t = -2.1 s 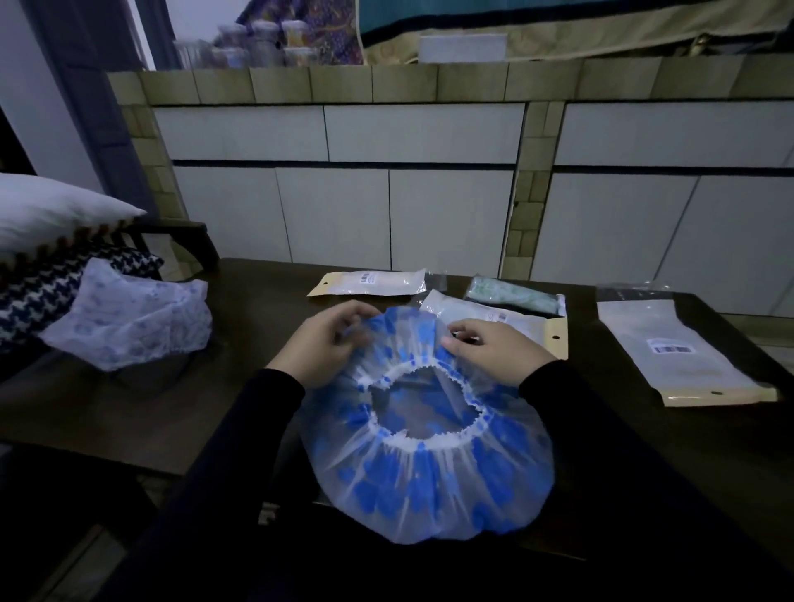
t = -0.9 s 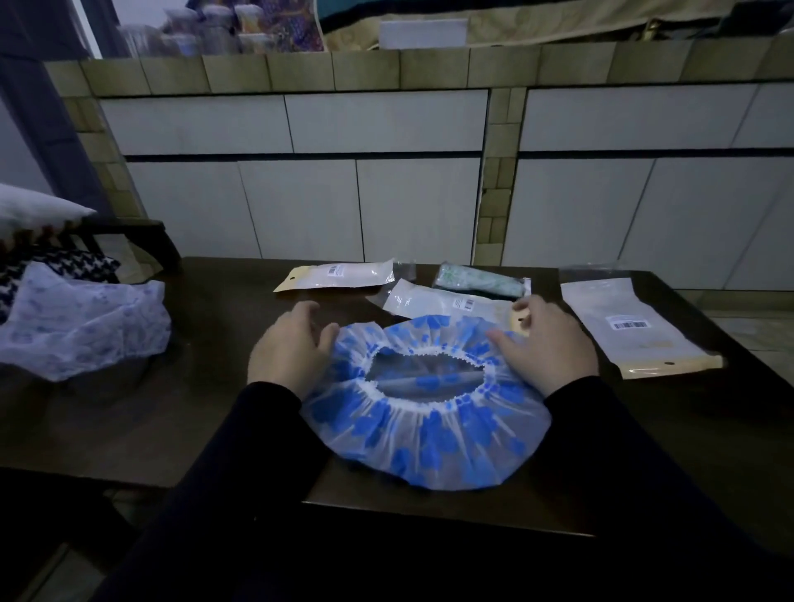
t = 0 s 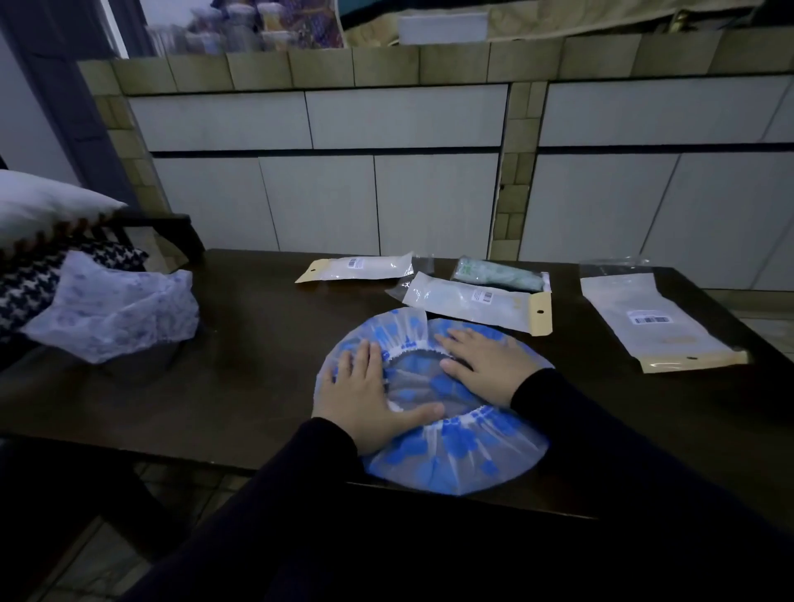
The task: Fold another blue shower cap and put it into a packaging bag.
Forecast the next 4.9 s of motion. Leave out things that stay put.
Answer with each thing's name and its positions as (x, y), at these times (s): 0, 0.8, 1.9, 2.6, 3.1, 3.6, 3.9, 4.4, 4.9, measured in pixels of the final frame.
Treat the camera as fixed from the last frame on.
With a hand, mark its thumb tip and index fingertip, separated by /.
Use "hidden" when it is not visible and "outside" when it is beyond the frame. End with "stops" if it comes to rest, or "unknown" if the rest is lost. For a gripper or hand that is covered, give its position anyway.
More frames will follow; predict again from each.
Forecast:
blue floral shower cap: (432, 402) (422, 410) (420, 411) (424, 395) (417, 362) (416, 363) (414, 351) (402, 360) (405, 354)
left hand: (440, 404)/(377, 343) (422, 384)/(398, 334) (403, 458)/(403, 378) (348, 483)/(375, 411) (331, 364)/(335, 380) (337, 346)/(326, 351) (365, 338)/(347, 319) (346, 340)/(341, 332) (410, 351)/(405, 321)
right hand: (441, 359)/(436, 331) (426, 376)/(456, 330) (449, 426)/(436, 375) (514, 460)/(495, 439) (504, 372)/(506, 387) (489, 338)/(492, 342) (456, 336)/(461, 300) (440, 335)/(449, 331) (437, 321)/(435, 303)

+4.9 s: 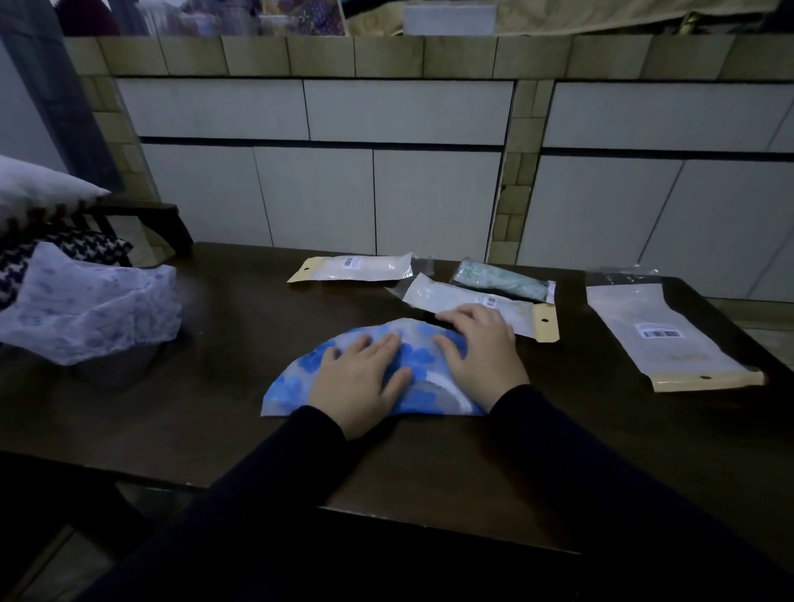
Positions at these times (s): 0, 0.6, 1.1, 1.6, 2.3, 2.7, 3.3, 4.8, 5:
blue floral shower cap: (403, 365) (394, 372) (397, 370) (413, 392) (424, 408) (404, 410) (410, 373) (399, 371) (403, 372)
left hand: (409, 362)/(403, 329) (377, 392)/(378, 341) (390, 376)/(389, 340) (362, 376)/(370, 354) (416, 451)/(426, 417) (366, 454)/(368, 443) (349, 452)/(351, 434) (355, 431)/(357, 412) (357, 423)/(355, 419)
right hand: (438, 330)/(436, 311) (408, 389)/(410, 339) (426, 378)/(412, 349) (461, 375)/(442, 373) (461, 385)/(452, 363) (463, 461)/(448, 445) (380, 453)/(376, 418) (409, 428)/(406, 425) (407, 436)/(419, 430)

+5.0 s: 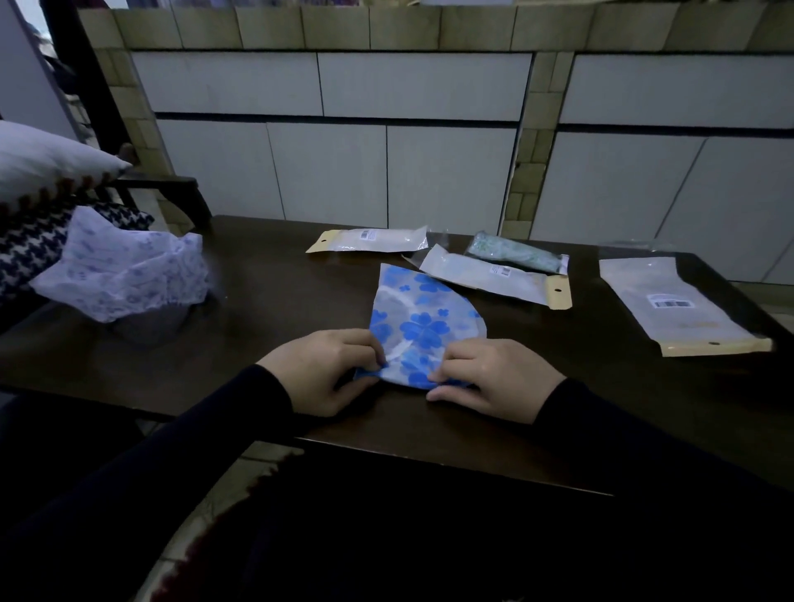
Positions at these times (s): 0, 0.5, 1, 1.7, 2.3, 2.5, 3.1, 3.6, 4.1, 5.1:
blue floral shower cap: (422, 330) (424, 321) (422, 318) (422, 318) (420, 325) (423, 322) (417, 316) (420, 316) (421, 311) (415, 310)
left hand: (379, 375)/(376, 374) (384, 349)/(379, 353) (387, 332)/(388, 336) (394, 363)/(408, 338) (400, 345)/(403, 342) (397, 336)/(402, 338) (397, 365)/(419, 338) (388, 361)/(396, 338) (390, 316)/(392, 326) (406, 344)/(413, 312)
right hand: (426, 386)/(436, 385) (424, 373)/(425, 367) (431, 336)/(447, 352) (431, 363)/(418, 340) (453, 340)/(448, 348) (450, 334)/(451, 337) (435, 359)/(422, 332) (436, 341)/(437, 345) (441, 317)/(446, 319) (441, 337)/(439, 313)

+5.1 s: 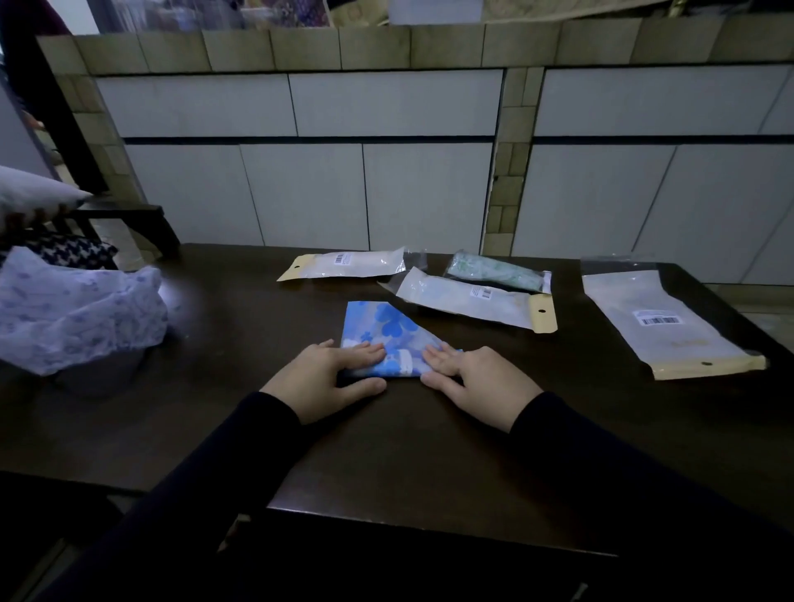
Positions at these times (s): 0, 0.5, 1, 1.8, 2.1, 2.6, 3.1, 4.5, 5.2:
blue floral shower cap: (391, 343) (413, 350) (415, 350) (413, 348) (415, 354) (415, 355) (428, 358) (480, 320) (431, 284)
wide white packaging bag with yellow header: (660, 320) (660, 320) (660, 320) (660, 320) (660, 320) (660, 320) (660, 320) (656, 346) (546, 271)
left hand: (382, 382)/(390, 345) (395, 362)/(393, 362) (396, 350)/(401, 345) (391, 366)/(399, 332) (392, 355)/(389, 359) (392, 336)/(397, 337) (410, 354)/(419, 335) (460, 321)/(460, 317) (407, 297)/(402, 288)
right hand: (420, 372)/(417, 343) (447, 348)/(446, 352) (449, 349)/(429, 328) (443, 371)/(439, 341) (430, 368)/(429, 345) (436, 345)/(427, 329) (444, 356)/(439, 344) (572, 332)/(600, 324) (553, 300)/(558, 321)

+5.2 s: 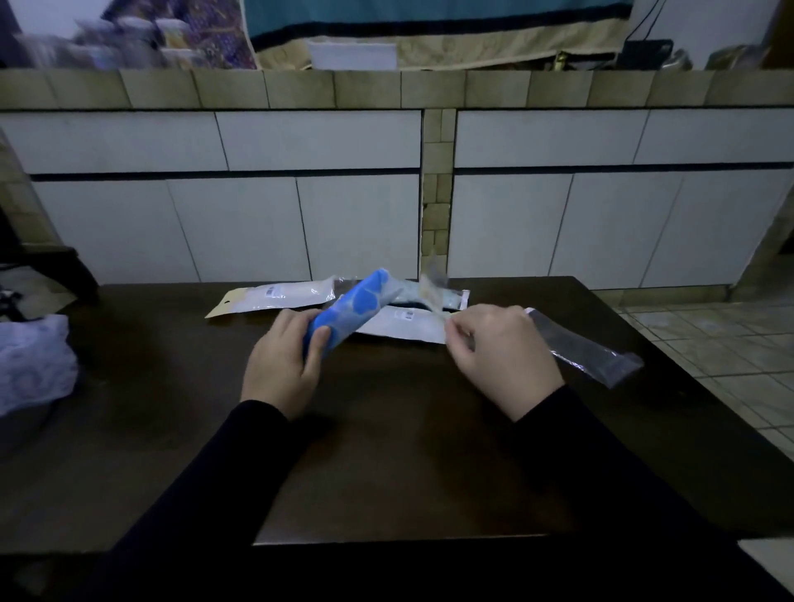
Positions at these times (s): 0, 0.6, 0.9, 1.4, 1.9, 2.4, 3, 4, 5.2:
blue floral shower cap: (349, 312) (350, 358) (335, 386) (330, 405) (336, 403) (350, 407) (341, 399) hidden hidden
wide white packaging bag with yellow header: (437, 295) (464, 418) (471, 413) (459, 399) (453, 402) (455, 404) (440, 401) (429, 397) (300, 381)
left hand: (326, 326)/(323, 317) (319, 366)/(330, 344) (300, 378)/(314, 373) (311, 395)/(321, 394) (314, 392)/(322, 394) (339, 388)/(347, 391) (331, 391)/(341, 380) (334, 337)/(360, 382) (208, 403)/(169, 383)
right hand: (450, 318)/(460, 337) (372, 371)/(403, 387) (378, 393)/(402, 399) (368, 378)/(381, 395) (392, 419)/(379, 378) (382, 420)/(371, 393) (385, 409)/(378, 378) (381, 397)/(378, 365) (264, 372)/(278, 346)

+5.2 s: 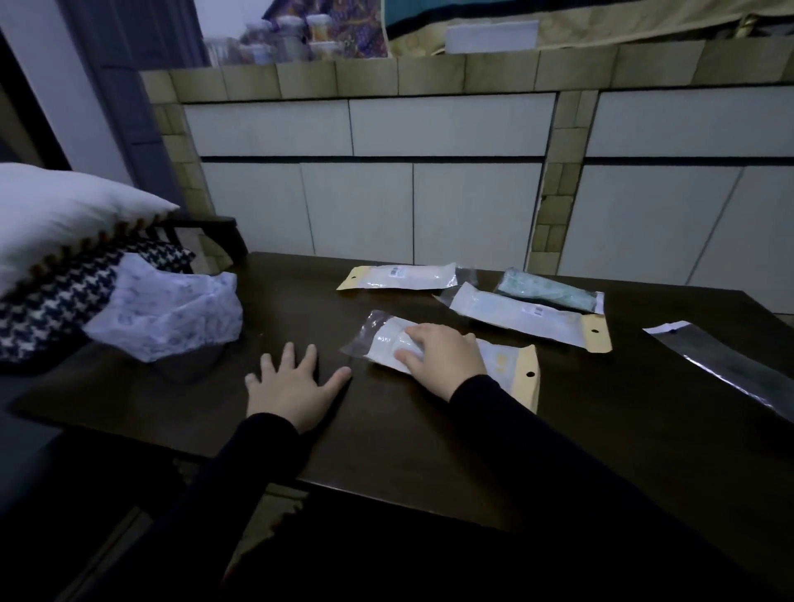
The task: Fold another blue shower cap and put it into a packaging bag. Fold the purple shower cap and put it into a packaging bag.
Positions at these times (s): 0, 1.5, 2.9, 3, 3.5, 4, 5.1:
wide white packaging bag with yellow header: (449, 360) (364, 312) stops
purple patterned shower cap: (167, 310) (215, 297) (494, 352) (518, 359) (503, 357) (497, 356) (526, 396)
left hand: (347, 366)/(312, 342) (199, 318)/(162, 300) (445, 292)/(449, 299) (473, 300)/(469, 310) (457, 304)/(459, 313) (434, 297)/(425, 301) (457, 317)/(454, 327)
right hand: (396, 346)/(407, 324) (253, 288)/(246, 285) (555, 295)/(537, 294) (576, 302)/(556, 300) (572, 313)/(553, 321) (574, 310)/(567, 316) (574, 304)/(571, 309)

